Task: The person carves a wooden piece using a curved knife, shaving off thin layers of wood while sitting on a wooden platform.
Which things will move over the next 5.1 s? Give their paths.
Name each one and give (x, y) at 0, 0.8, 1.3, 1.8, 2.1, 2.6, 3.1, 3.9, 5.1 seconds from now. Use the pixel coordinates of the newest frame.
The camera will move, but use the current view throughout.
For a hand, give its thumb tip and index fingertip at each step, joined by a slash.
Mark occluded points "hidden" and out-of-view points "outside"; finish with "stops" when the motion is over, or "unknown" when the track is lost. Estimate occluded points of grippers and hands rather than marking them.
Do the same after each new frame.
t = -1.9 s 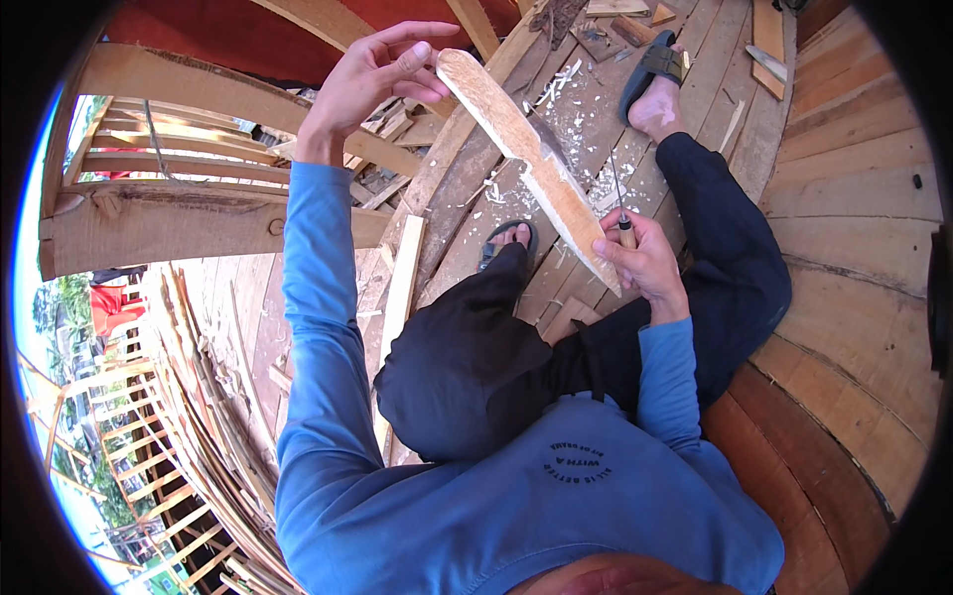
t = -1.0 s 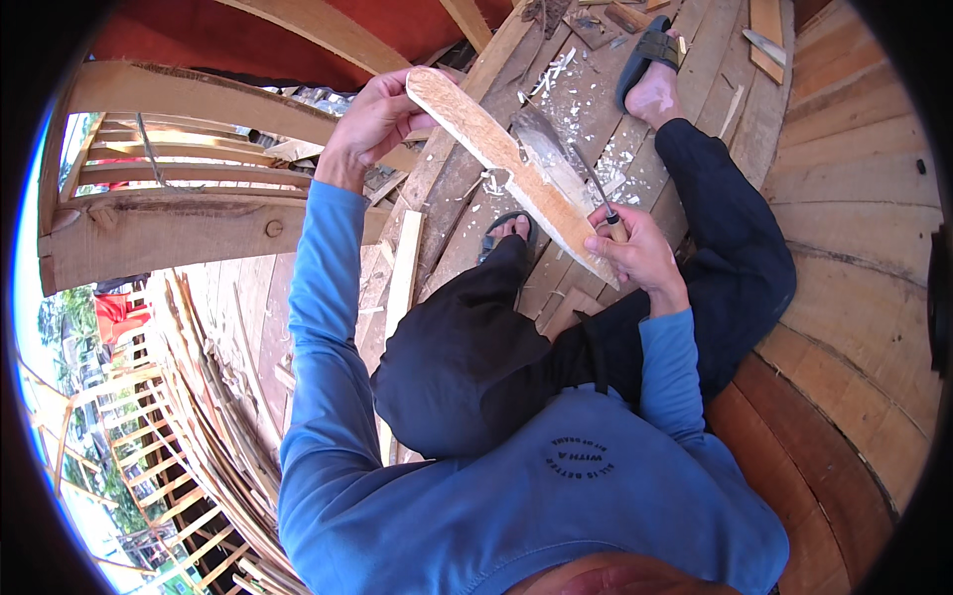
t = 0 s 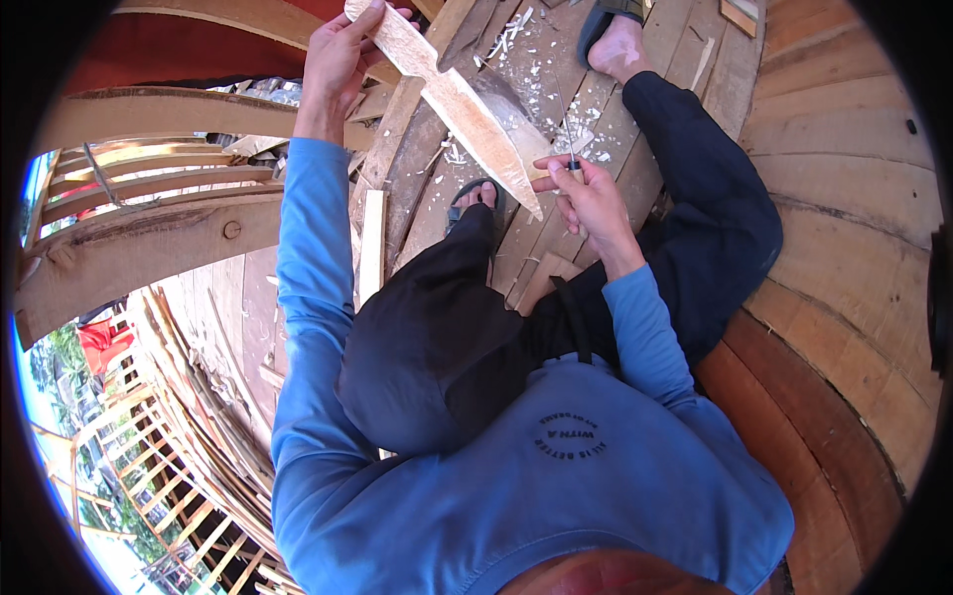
knife-shaped wooden piece: (448, 94) (454, 66) (467, 63) (464, 58) (472, 54) (468, 54) (464, 57) (418, 78) (399, 113)
left hand: (381, 6)/(394, 9) outside (439, 3)/outside (438, 4)/outside (459, 2)/outside (458, 15)/(450, 7) (453, 16)/(447, 11) (382, 60)/(372, 36) (351, 114)/(346, 102)
right hand: (554, 164)/(542, 171) (577, 158)/(578, 174) (576, 160)/(578, 173) (573, 161)/(571, 170) (575, 163)/(572, 170) (575, 163)/(572, 170) (574, 165)/(571, 167) (564, 167)/(562, 174) (563, 165)/(563, 180)

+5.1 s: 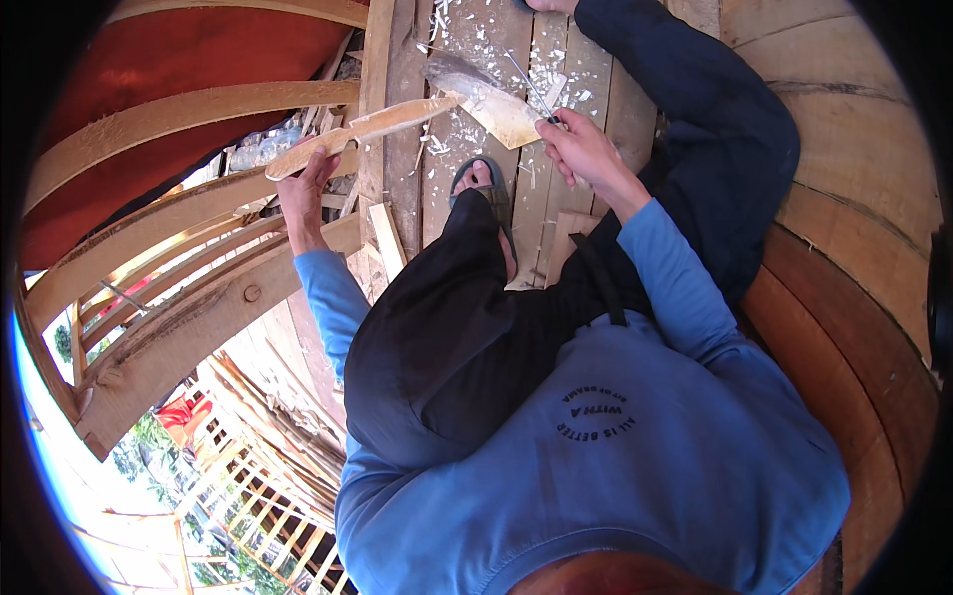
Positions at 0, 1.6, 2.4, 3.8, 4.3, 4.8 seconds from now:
knife-shaped wooden piece: (365, 128) (457, 168) (430, 165) (458, 168) (463, 171) (464, 177)
curved knife with wooden handle: (548, 113) (545, 129) (507, 63) (511, 74) (520, 77) (513, 86)
left hand: (319, 148)/(312, 138) (450, 210)/(455, 221) (412, 197)/(438, 221) (449, 191)/(472, 209) (455, 193)/(477, 210) (451, 177)/(489, 191)
right hand: (537, 122)/(545, 136) (541, 136)/(551, 152) (482, 74)/(484, 79) (481, 111)/(492, 98) (489, 113)/(502, 104) (488, 123)/(499, 113)

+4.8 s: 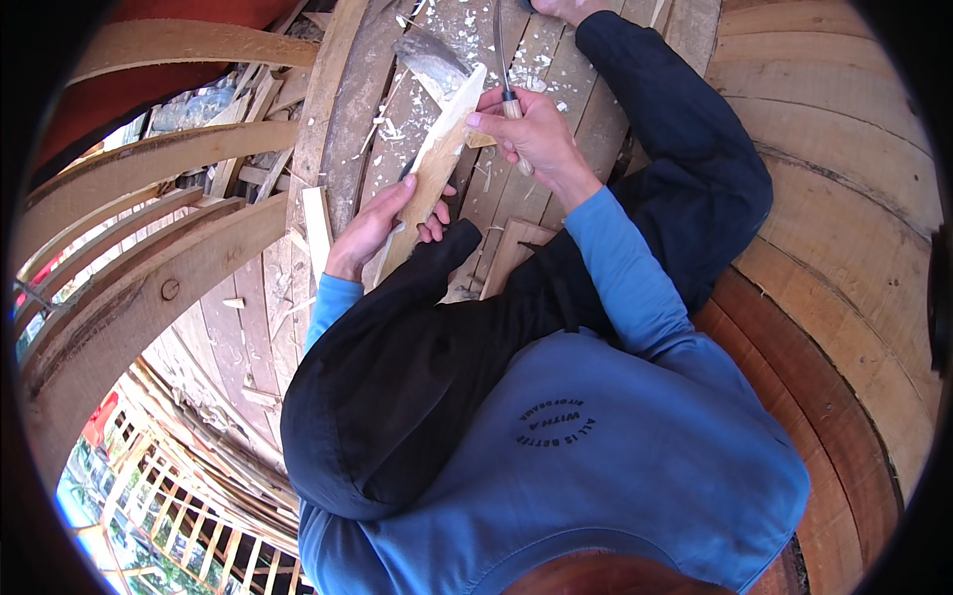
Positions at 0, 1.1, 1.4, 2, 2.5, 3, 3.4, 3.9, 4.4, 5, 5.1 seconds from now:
knife-shaped wooden piece: (429, 174) (439, 146) (444, 143) (447, 144) (444, 152) (448, 154) (443, 142) (449, 149) stops
curved knife with wooden handle: (506, 86) (497, 130) (500, 120) (504, 105) (492, 100) (494, 115) (489, 93) (495, 104) (489, 96) (482, 102) (492, 84)
left hand: (416, 173)/(451, 192) (434, 143)/(443, 171) (442, 135)/(446, 170) (446, 131)/(449, 170) (446, 136)/(454, 161) (451, 132)/(454, 168) (444, 126)/(453, 164) (445, 134)/(454, 168) (445, 135)/(441, 158) stops
right hand: (470, 120)/(481, 110) (501, 137)/(519, 158) (503, 126)/(523, 146) (510, 116)/(521, 127) (501, 126)/(510, 125) (504, 132)/(511, 129) (500, 115)/(507, 112) (501, 121)/(508, 119) (498, 113)/(505, 112) (495, 114)/(500, 112) (497, 104)/(504, 102)

